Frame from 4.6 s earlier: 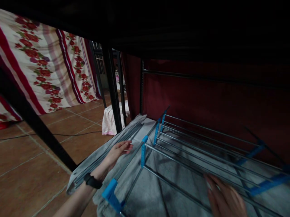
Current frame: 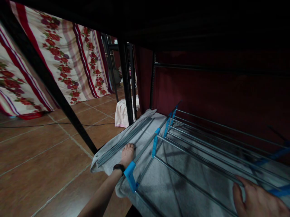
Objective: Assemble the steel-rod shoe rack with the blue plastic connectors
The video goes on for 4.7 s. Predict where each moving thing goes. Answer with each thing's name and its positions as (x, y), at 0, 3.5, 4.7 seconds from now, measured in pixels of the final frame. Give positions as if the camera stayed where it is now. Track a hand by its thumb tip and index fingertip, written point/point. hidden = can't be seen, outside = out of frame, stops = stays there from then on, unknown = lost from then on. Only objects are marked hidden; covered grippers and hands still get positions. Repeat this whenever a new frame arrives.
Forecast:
steel-rod shoe rack with blue connectors: hidden (196, 157) (204, 162)
steel rod: (134, 140) (194, 212) outside
left hand: (131, 150)/(134, 148) (178, 202)/(183, 208) (169, 134)/(163, 127)

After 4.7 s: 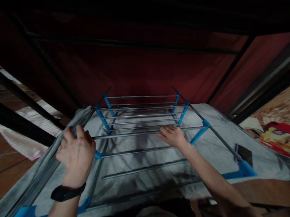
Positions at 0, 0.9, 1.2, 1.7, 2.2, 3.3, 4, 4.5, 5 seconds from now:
steel-rod shoe rack with blue connectors: (145, 133) (150, 134) (151, 133) (151, 134) (151, 133) (149, 133) (143, 130) stops
steel rod: (152, 167) (152, 167) (152, 167) (158, 167) (151, 158) (145, 148) (143, 145) (143, 143) (142, 142)
left hand: (90, 134)/(83, 129) (78, 138)/(78, 132) (77, 139)/(78, 132) (73, 144)/(74, 139) (87, 163)/(85, 159) (90, 151)/(90, 146) (122, 158)/(126, 150) unknown
right hand: (156, 134)/(162, 134) (158, 135)/(163, 135) (159, 136)/(160, 134) (140, 171)/(138, 171) (134, 157)/(133, 157) (129, 150)/(127, 149) (128, 149)/(125, 147) unknown

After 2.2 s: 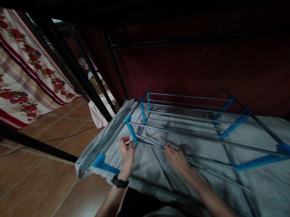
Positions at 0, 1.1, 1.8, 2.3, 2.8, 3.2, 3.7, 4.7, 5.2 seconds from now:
steel-rod shoe rack with blue connectors: (186, 134) (183, 134) (179, 129) (179, 129) (179, 129) (179, 127) (178, 126) (180, 128) (180, 128)
steel rod: (185, 159) (180, 147) (178, 143) (178, 141) (177, 140) (177, 139) stops
left hand: (131, 141)/(130, 137) (133, 133)/(133, 129) (158, 147)/(162, 142) unknown
right hand: (165, 152)/(163, 151) (162, 143)/(160, 142) (162, 142)/(159, 139) unknown

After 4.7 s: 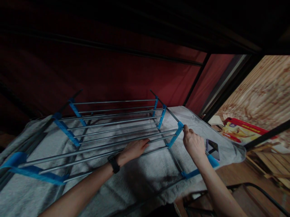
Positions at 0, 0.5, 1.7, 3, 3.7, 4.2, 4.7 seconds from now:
steel-rod shoe rack with blue connectors: (122, 139) (122, 139) (123, 138) (122, 139) (125, 144) (121, 139) (120, 139)
steel rod: (118, 151) (118, 151) (119, 151) (118, 152) (124, 152) (116, 152) (112, 153)
left hand: (148, 145)/(150, 143) (147, 145)/(150, 143) (147, 146)/(150, 143) (148, 145)/(150, 144) (149, 151)/(152, 147) (145, 140)/(152, 135) (142, 141)/(150, 136)

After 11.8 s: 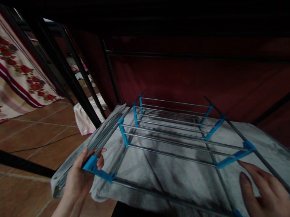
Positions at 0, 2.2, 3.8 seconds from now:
steel-rod shoe rack with blue connectors: (174, 139) (171, 131) (176, 138)
steel rod: hidden (100, 149) (185, 187)
left hand: (91, 147)/(102, 151) (96, 153)/(95, 153) unknown
right hand: (233, 176)/(232, 160) (198, 147)/(199, 140) (204, 181)/(200, 173)

